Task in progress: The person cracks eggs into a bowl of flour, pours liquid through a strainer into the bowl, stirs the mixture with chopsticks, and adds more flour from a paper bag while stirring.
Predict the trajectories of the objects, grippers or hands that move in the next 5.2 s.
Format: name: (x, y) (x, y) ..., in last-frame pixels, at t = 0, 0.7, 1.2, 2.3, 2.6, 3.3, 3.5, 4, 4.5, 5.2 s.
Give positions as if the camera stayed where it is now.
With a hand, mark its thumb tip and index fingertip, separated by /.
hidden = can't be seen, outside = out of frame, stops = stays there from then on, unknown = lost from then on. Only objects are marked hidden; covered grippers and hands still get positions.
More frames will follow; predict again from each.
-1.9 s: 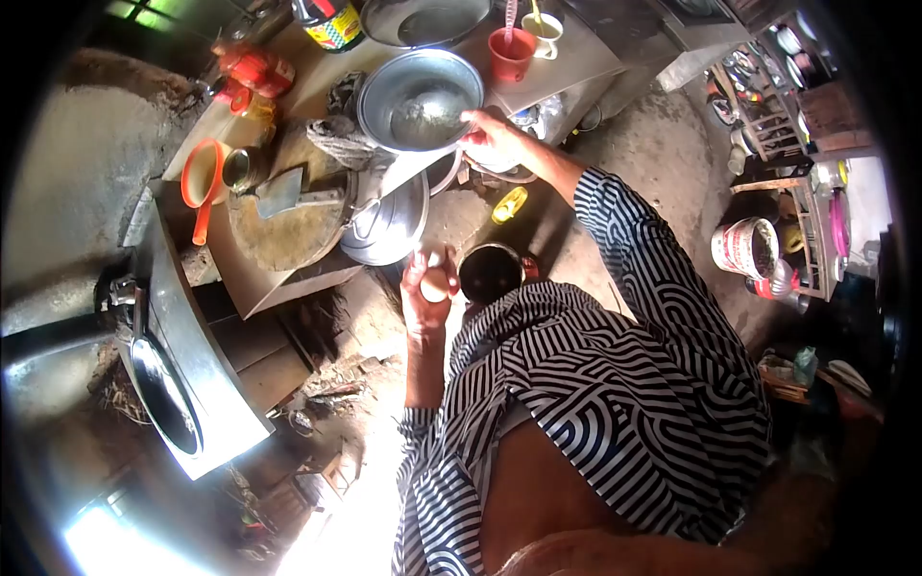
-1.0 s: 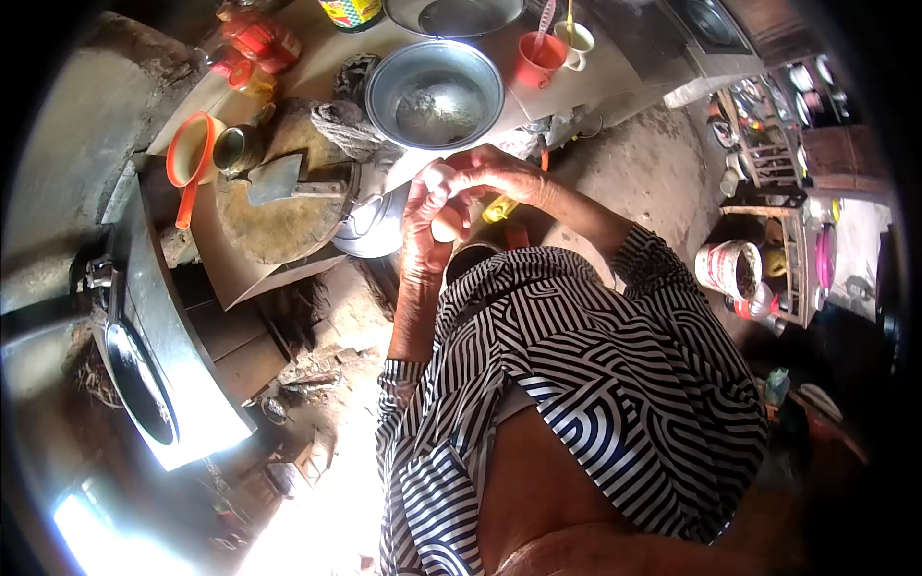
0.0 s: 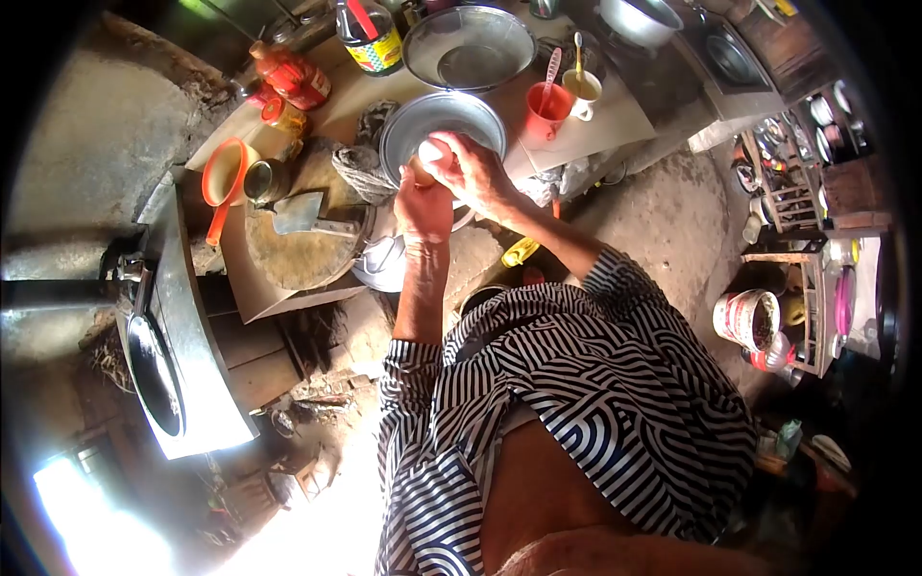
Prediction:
brown egg: (421, 170) (415, 157) (422, 141) (436, 141) (437, 139) (431, 126) (425, 97) (435, 122) (427, 123) (389, 188)
white egg: (432, 151) (449, 112) (469, 134) hidden hidden (458, 117) (452, 90) (461, 119) (476, 119) (448, 171)
left hand: (404, 164)/(428, 149) (392, 160)/(420, 146) (394, 134)/(421, 134) (439, 138)/(434, 136) (439, 143)/(434, 135) (430, 137)/(429, 120) (418, 111)/(418, 93) (435, 131)/(432, 120) (432, 133)/(416, 116) (402, 195)/(392, 176)
right hand: (427, 159)/(432, 130) (452, 102)/(447, 106) (439, 131)/(448, 132) (446, 142)/(448, 132) (441, 147)/(444, 132) (450, 132)/(441, 116) (446, 104)/(433, 87) (452, 130)/(448, 122) (451, 108)/(447, 114) (428, 154)/(425, 167)

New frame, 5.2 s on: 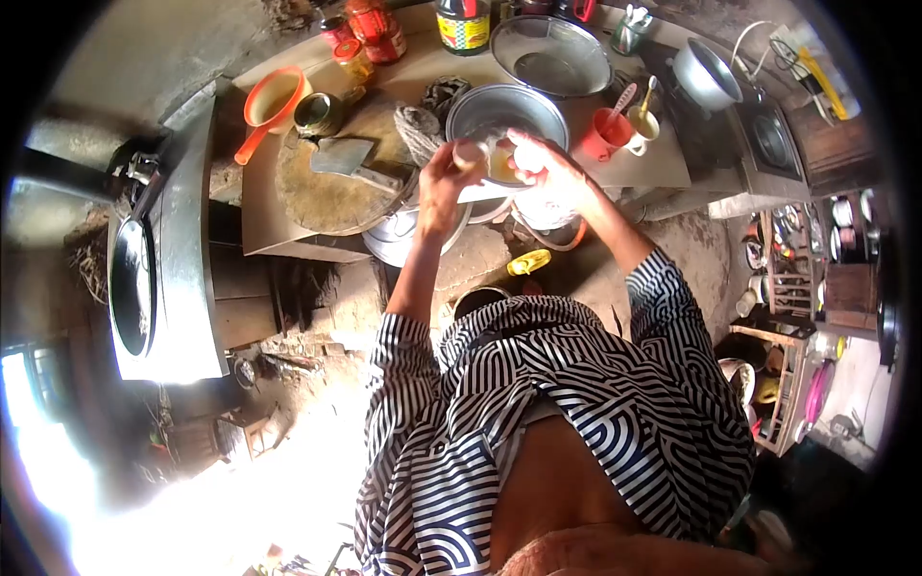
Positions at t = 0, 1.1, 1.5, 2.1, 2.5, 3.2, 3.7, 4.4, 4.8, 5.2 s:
brown egg: (468, 154) (417, 276) (416, 273) (419, 274) (423, 265) hidden hidden hidden hidden hidden
white egg: (527, 158) (416, 169) (420, 165) (421, 167) (435, 147) (529, 120) (531, 124) (531, 119) (529, 112) (550, 53)
left hand: (481, 164)/(472, 144) (425, 283)/(420, 268) (426, 279)/(420, 264) (428, 280)/(423, 267) (431, 272)/(427, 257) (528, 115)/(522, 118) (533, 115)/(526, 116) (526, 120)/(520, 113) (518, 114)/(522, 99) (525, 56)/(533, 39)
right hand: (515, 136)/(505, 147) (411, 179)/(411, 159) (416, 179)/(412, 155) (421, 171)/(422, 149) (439, 145)/(436, 141) (537, 106)/(524, 111) (533, 112)/(524, 115) (527, 127)/(526, 116) (539, 121)/(530, 106) (554, 67)/(548, 50)

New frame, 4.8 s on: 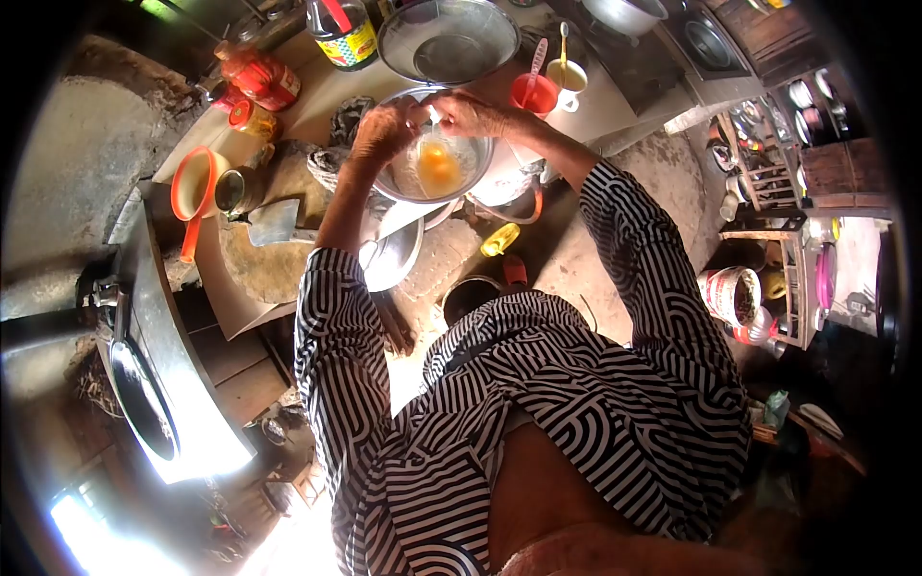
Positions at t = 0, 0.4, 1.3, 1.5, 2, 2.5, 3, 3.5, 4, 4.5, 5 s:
steel mixing bowl: (429, 148) (429, 148) (429, 148) (429, 148) (429, 148) (429, 148) (421, 145) (418, 179) (297, 332) (194, 411) (145, 368)
brown egg: hidden hidden (414, 162) (408, 189) hidden hidden hidden hidden hidden hidden hidden
white egg: (429, 115) (417, 54) (433, 142) (435, 180) (432, 228) (466, 299) hidden hidden hidden hidden hidden
round wire mesh strainer: (448, 42) (448, 42) (448, 42) (448, 42) (448, 42) (448, 42) (448, 42) (448, 42) (461, 44) (220, 173) (108, 327)
left hand: (417, 122)/(417, 104) (389, 73)/(389, 50) (416, 165)/(415, 157) (412, 194)/(415, 185) (433, 242)/(430, 230) (455, 296)/(445, 294) (414, 181)/(434, 186) (442, 244)/(433, 235) (334, 370)/(335, 367) (218, 429)/(222, 421) (176, 378)/(173, 377)
right hand: (443, 119)/(429, 108) (430, 66)/(417, 49) (447, 136)/(439, 132) (440, 179)/(436, 166) (433, 235)/(432, 217) (464, 307)/(469, 280) (496, 90)/(484, 89) (463, 71)/(459, 76) (484, 67)/(474, 69) (293, 176)/(282, 191) (130, 301)/(138, 304)

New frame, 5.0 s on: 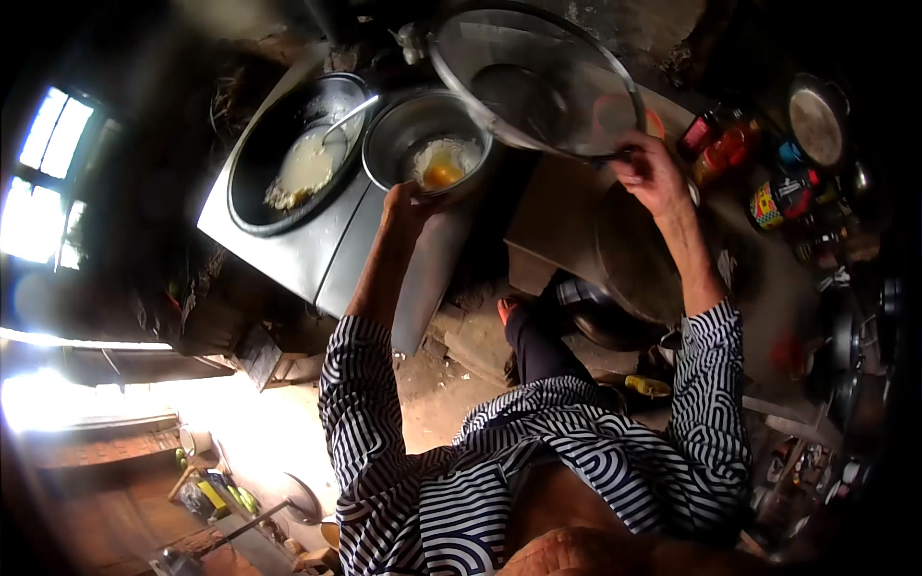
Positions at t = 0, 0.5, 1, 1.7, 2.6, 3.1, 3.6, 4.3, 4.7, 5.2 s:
steel mixing bowl: (426, 144) (427, 108) stops
round wire mesh strainer: (536, 82) (435, 17) (418, 22) (393, 32) (384, 37) outside outside outside (414, 4) (401, 50)
long-handled metal ladle: (347, 118) (347, 118) (339, 119) (299, 133) (243, 180) (318, 114) stops
orange plastic water scoop: (634, 127) (634, 127) (634, 127) (634, 127) (634, 127) (634, 127) (610, 128) (475, 56) (251, 119) (276, 137)
left hand: (442, 201)/(436, 193) (396, 137)/(416, 149) (356, 113)/(356, 130) (320, 139)/(321, 138) (286, 221)/(293, 230) (281, 231)/(273, 229) (593, 150)/(591, 159) (370, 113)/(410, 120) (248, 167)/(250, 172) (278, 158)/(273, 159)
right hand: (626, 135)/(626, 149) (525, 53)/(511, 62) (529, 49)/(510, 60) (491, 52)/(478, 62) (483, 56)/(471, 64) (549, 2)/(544, 8) (631, 15)/(614, 16) outside (516, 11)/(499, 22) (503, 49)/(494, 68)

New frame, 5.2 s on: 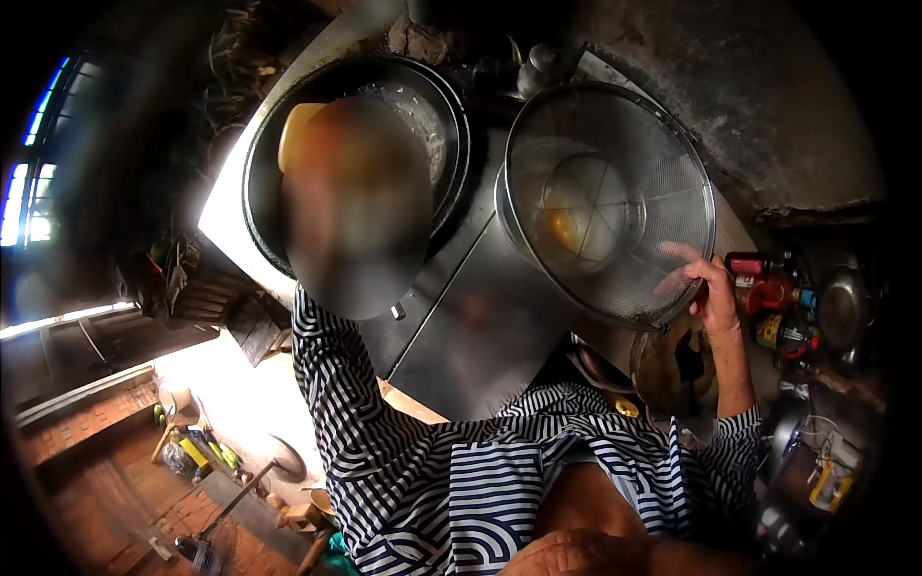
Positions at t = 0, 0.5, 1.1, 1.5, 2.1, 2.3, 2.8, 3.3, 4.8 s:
round wire mesh strainer: (609, 204) (606, 197) (582, 202) (573, 194) (568, 190) (571, 190) (573, 189) (577, 198) (429, 148)
orange plastic water scoop: (334, 151) (377, 141) (438, 79) (578, 117) (597, 127) (606, 122) (604, 105) (644, 157) (333, 169)
left hand: (334, 178)/(326, 177) (342, 174)/(351, 177) (348, 166)/(353, 142) (461, 194)/(458, 144) (509, 213)/(499, 149) (516, 216)/(512, 149) (498, 213)/(520, 145) (524, 254)/(572, 192) (327, 201)/(330, 201)
right hand: (695, 264)/(667, 249) (688, 255)/(665, 244) (659, 246)/(661, 253) (645, 245)/(647, 254) (640, 237)/(636, 246) (644, 239)/(640, 246) (649, 240)/(646, 247) (650, 233)/(644, 240) (469, 171)/(464, 189)

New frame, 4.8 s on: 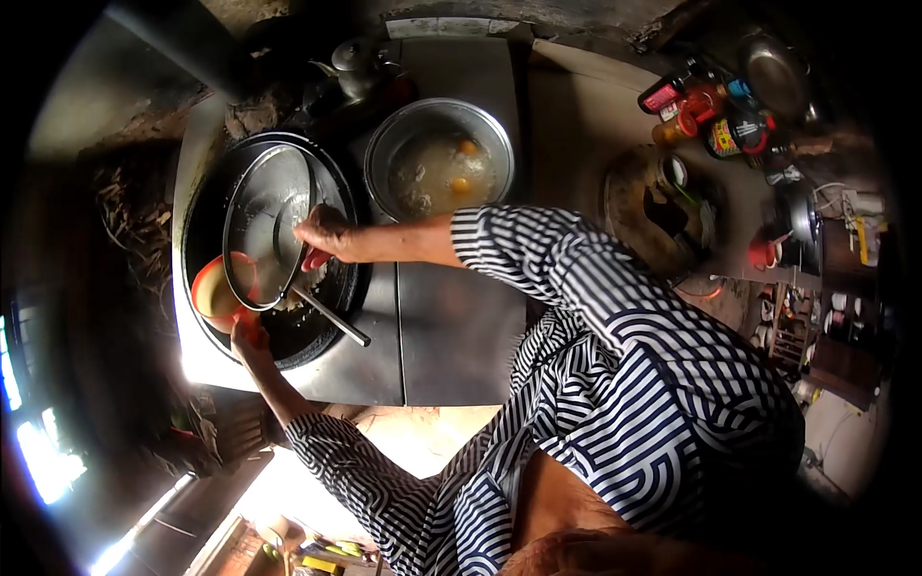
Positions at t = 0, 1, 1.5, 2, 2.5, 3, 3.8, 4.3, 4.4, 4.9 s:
steel mixing bowl: (439, 164) (426, 167) (473, 186) (615, 258) (666, 346) (720, 403) (776, 368) (791, 342) (794, 333) (811, 332)
round wire mesh strainer: (268, 226) (289, 230) (289, 230) (289, 230) hidden hidden hidden hidden hidden hidden
left hand: (238, 317)/(243, 313) (419, 216)/(424, 216) (457, 261)/(449, 250) (568, 283)/(562, 295) (633, 367)/(633, 367) (699, 410)/(706, 407) (771, 369)/(769, 369) (787, 341)/(786, 340) (787, 335)/(787, 334) (807, 335)/(807, 334)
right hand: (293, 229)/(302, 244) (496, 332)/(491, 339) (517, 328)/(504, 333) (569, 350)/(555, 352) (636, 426)/(631, 423) (700, 442)/(694, 442) (760, 431)/(757, 430) (807, 406)/(806, 402) (819, 407)/(819, 405) (854, 413)/(850, 415)

